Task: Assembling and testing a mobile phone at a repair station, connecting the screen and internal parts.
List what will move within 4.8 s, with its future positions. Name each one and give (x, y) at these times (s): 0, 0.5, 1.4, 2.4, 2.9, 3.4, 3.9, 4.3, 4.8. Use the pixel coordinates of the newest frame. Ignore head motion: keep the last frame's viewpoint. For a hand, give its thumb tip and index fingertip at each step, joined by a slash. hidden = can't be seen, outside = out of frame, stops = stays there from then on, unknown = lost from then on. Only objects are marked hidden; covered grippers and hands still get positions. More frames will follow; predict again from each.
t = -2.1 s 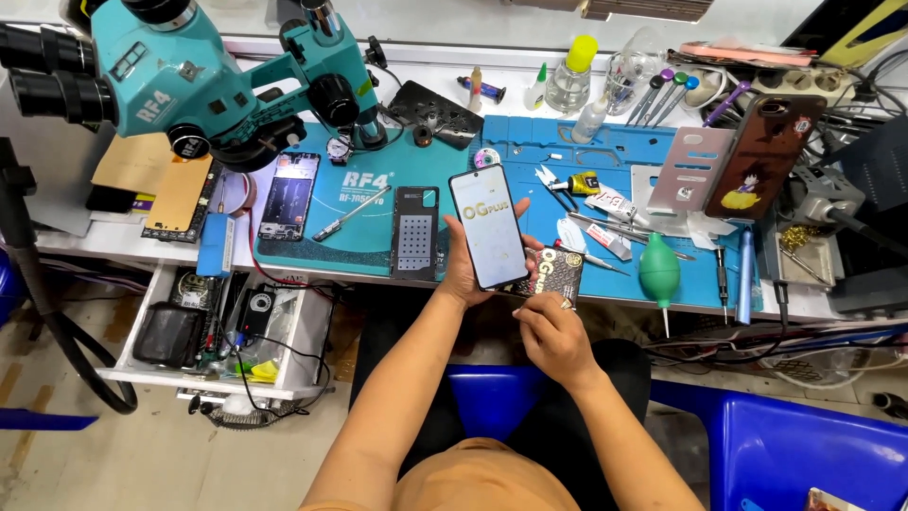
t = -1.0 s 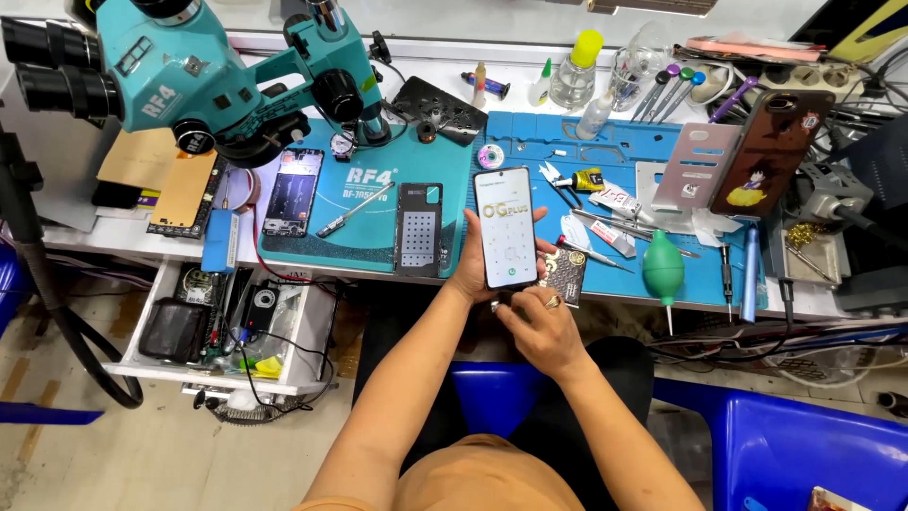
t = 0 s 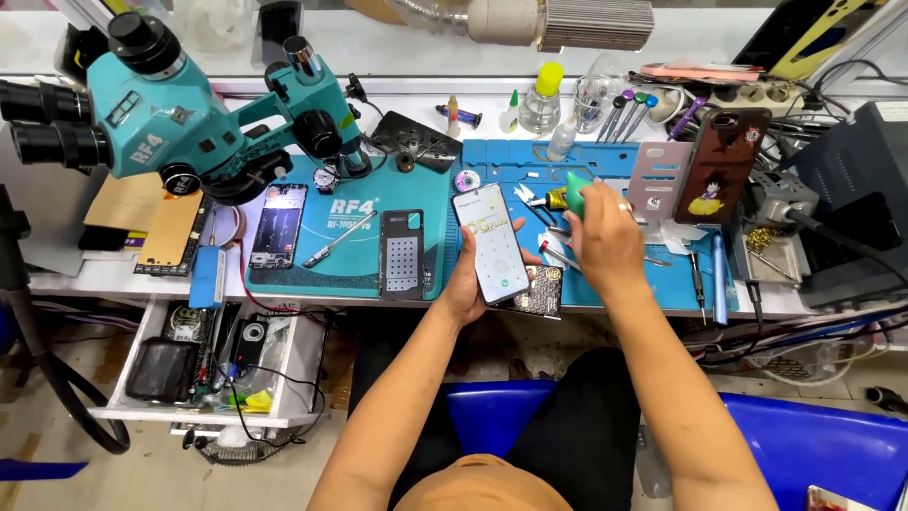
smartphone with OG Plus screen film: (491, 243) (477, 236) (462, 242) (476, 252) (487, 259) (492, 259) (494, 260) (496, 261) (469, 259)
green rubber air blower: (577, 194) (598, 191) stops
left hand: (461, 226)/(522, 222) (443, 224)/(503, 205) (424, 238)/(488, 209) (419, 245)/(514, 217) (429, 245)/(529, 221) (437, 245)/(531, 225) (438, 246)/(532, 229) (447, 244)/(534, 232) (417, 239)/(502, 222)
right hand: (570, 215)/(586, 195) (618, 253)/(625, 250) (642, 285)/(641, 275) (522, 318)/(529, 314) (531, 320)/(519, 321) (532, 325)/(518, 326) (535, 323)/(522, 324) (539, 326)/(525, 324) (556, 339)/(543, 336)

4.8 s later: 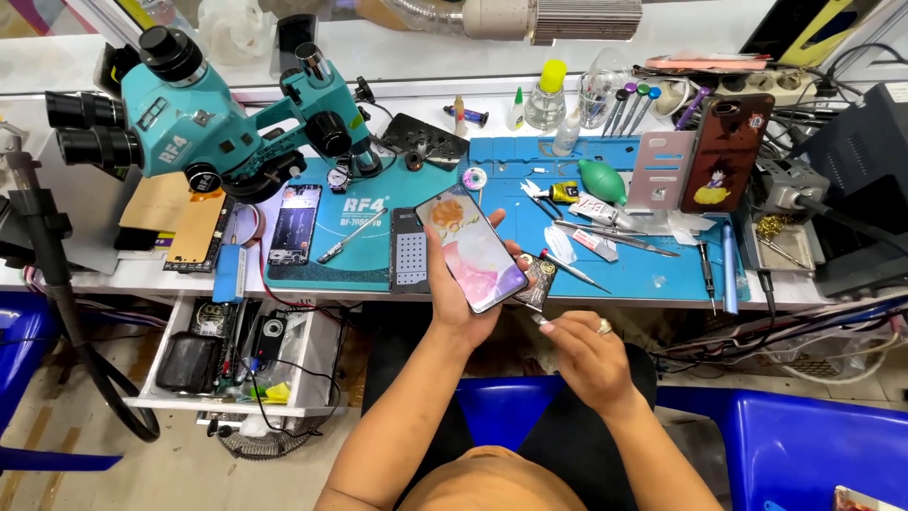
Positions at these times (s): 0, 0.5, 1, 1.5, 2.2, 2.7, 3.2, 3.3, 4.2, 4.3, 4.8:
smartphone with OG Plus screen film: (471, 248) (489, 260) (492, 263) (495, 264) (495, 271) (494, 267) (511, 281) (514, 286) stops
left hand: (420, 229)/(503, 212) (434, 254)/(536, 232) (427, 257)/(542, 237) (431, 253)/(544, 238) (438, 257)/(542, 249) (439, 251)/(539, 238) (452, 261)/(555, 251) (456, 266)/(564, 265) (463, 262)/(571, 270) (466, 262)/(574, 271) (464, 268)/(568, 262)
right hand: (558, 325)/(545, 322) (681, 293)/(705, 280) (668, 285)/(686, 263) (676, 284)/(685, 266) (596, 431)/(604, 425) (563, 342)/(557, 329) (590, 322)/(553, 283) (603, 327)/(571, 287) (604, 337)/(572, 316) (596, 339)/(568, 317) (551, 343)/(536, 307)

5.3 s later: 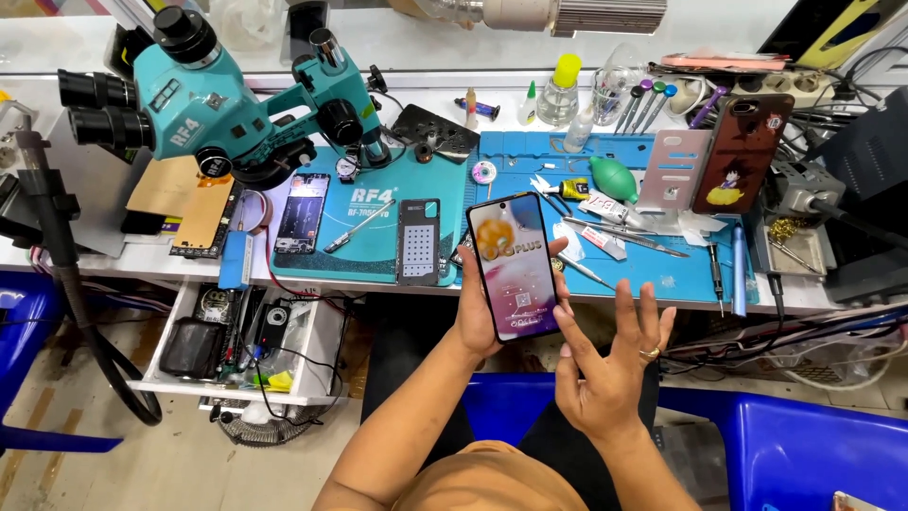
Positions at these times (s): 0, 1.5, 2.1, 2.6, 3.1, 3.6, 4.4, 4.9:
smartphone with OG Plus screen film: (514, 267) (520, 265) (523, 273) (525, 274) (501, 258) (506, 273) (496, 280) (505, 271)
left hand: (459, 250)/(567, 242) (469, 230)/(562, 248) (496, 226)/(563, 259) (496, 225)/(565, 261) (509, 243)/(529, 226) (545, 283)/(526, 232) (523, 285)/(517, 242) (562, 316)/(506, 235)
right hand: (569, 342)/(554, 311) (558, 316)/(547, 308) (541, 318)/(525, 319) (543, 324)/(518, 325) (569, 297)/(569, 268) (563, 283)/(560, 281) (683, 269)/(689, 275) (631, 290)/(628, 283)

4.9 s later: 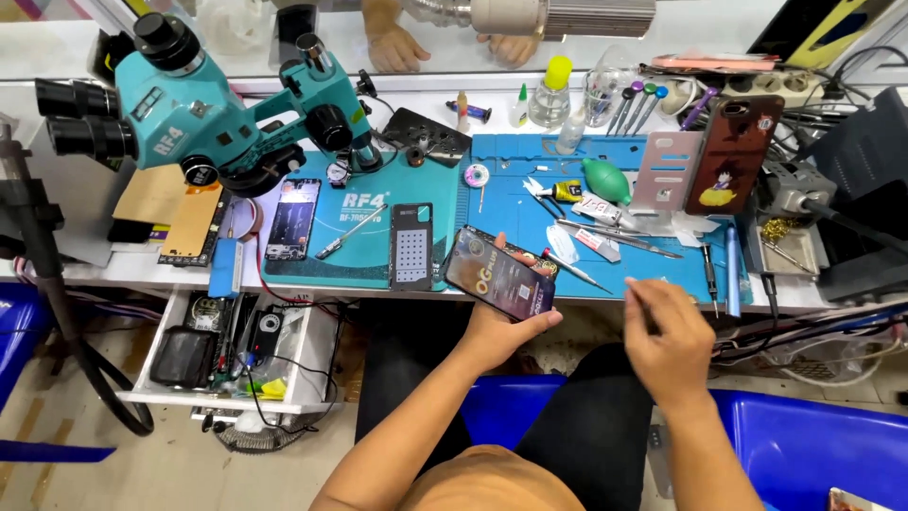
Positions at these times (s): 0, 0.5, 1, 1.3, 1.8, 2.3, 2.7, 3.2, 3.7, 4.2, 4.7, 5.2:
smartphone with OG Plus screen film: (499, 277) (480, 283) (468, 275) (484, 280) (494, 286) (496, 288) (498, 287) (500, 280) (518, 298) (527, 347) (547, 320) (524, 324)
left hand: (557, 321)/(500, 240) (491, 258)/(495, 248) (419, 289)/(462, 229) (489, 294)/(477, 234) (524, 283)/(489, 241) (515, 280)/(493, 239) (514, 282)/(503, 240) (545, 311)/(493, 241) (537, 297)/(537, 281) (543, 353)/(530, 386) (547, 347)/(537, 329) (534, 321)/(559, 317)
right hand: (627, 294)/(623, 287) (489, 319)/(490, 316) (506, 323)/(507, 299) (527, 320)/(508, 309) (476, 322)/(474, 307) (480, 320)/(476, 312) (487, 316)/(484, 304) (504, 308)/(503, 314) (538, 306)/(534, 295) (564, 297)/(551, 302) (589, 283)/(587, 287) (667, 279)/(660, 276)

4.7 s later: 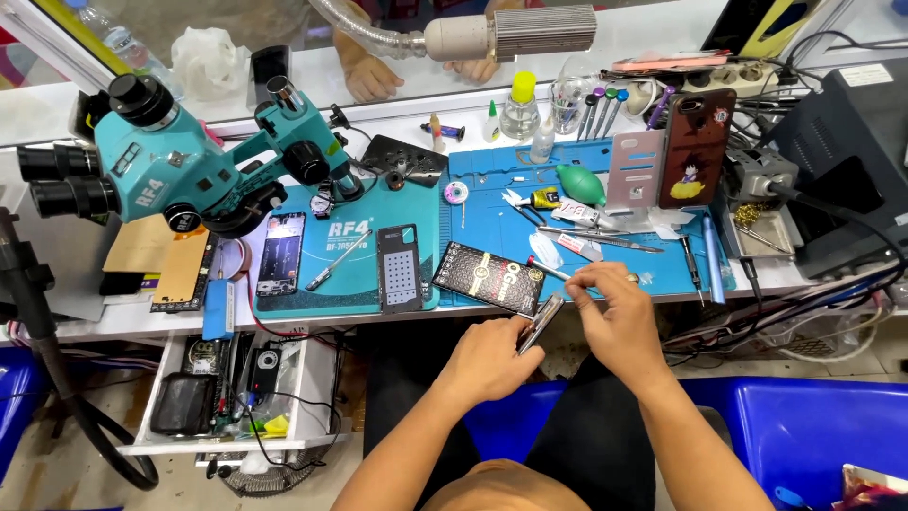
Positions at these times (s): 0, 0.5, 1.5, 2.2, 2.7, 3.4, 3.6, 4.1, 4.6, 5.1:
smartphone with OG Plus screen film: (538, 325) (516, 332) (525, 328) (505, 302) (523, 319) (511, 340) (502, 332) (517, 324) (511, 328) (513, 343)
left hand: (540, 352)/(530, 335) (525, 327)/(550, 321) (536, 346)/(533, 366) (517, 331)/(489, 275) (537, 343)/(544, 321) (496, 324)/(561, 323) (516, 343)/(536, 306) (522, 341)/(507, 284) (523, 347)/(532, 312) (518, 326)/(548, 359)
right hand: (574, 285)/(572, 288) (653, 273)/(646, 270) (542, 300)/(531, 293) (544, 297)/(546, 290) (583, 275)/(577, 284) (636, 285)/(643, 284) (625, 279)/(624, 275) (562, 309)/(560, 296) (566, 301)/(559, 289) (555, 297)/(543, 287)

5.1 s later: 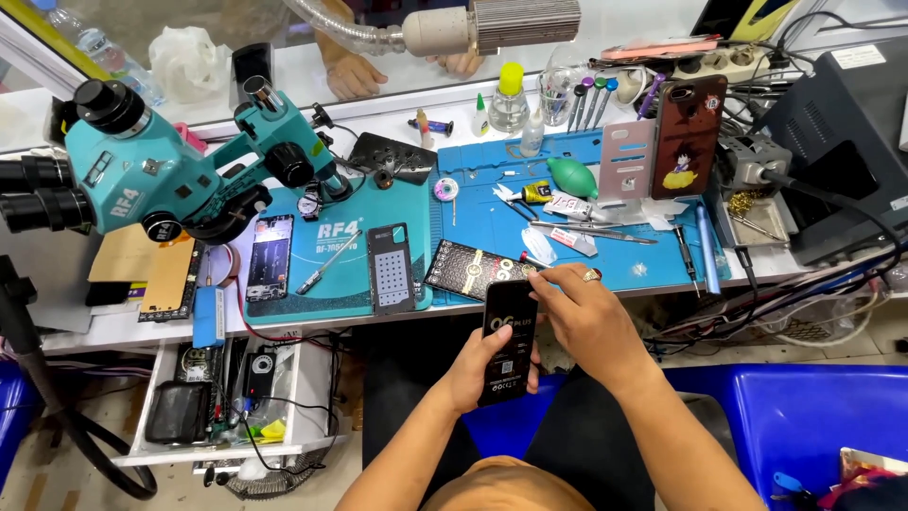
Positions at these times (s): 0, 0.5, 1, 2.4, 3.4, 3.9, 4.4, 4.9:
smartphone with OG Plus screen film: (506, 341) (509, 340) (502, 342) (501, 337) (504, 336) (494, 321) (508, 329) (507, 327)
left hand: (511, 324)/(542, 356) (523, 325)/(531, 356) (516, 318)/(528, 351) (509, 312)/(526, 328) (501, 324)/(540, 313) (480, 304)/(536, 294) (520, 328)/(532, 346) (517, 328)/(521, 351)
right hand: (548, 293)/(534, 283) (541, 286)/(530, 280) (539, 286)/(527, 283) (527, 286)/(518, 276) (672, 254)/(676, 257) (641, 280)/(640, 270) (531, 289)/(525, 294) (534, 285)/(531, 296)

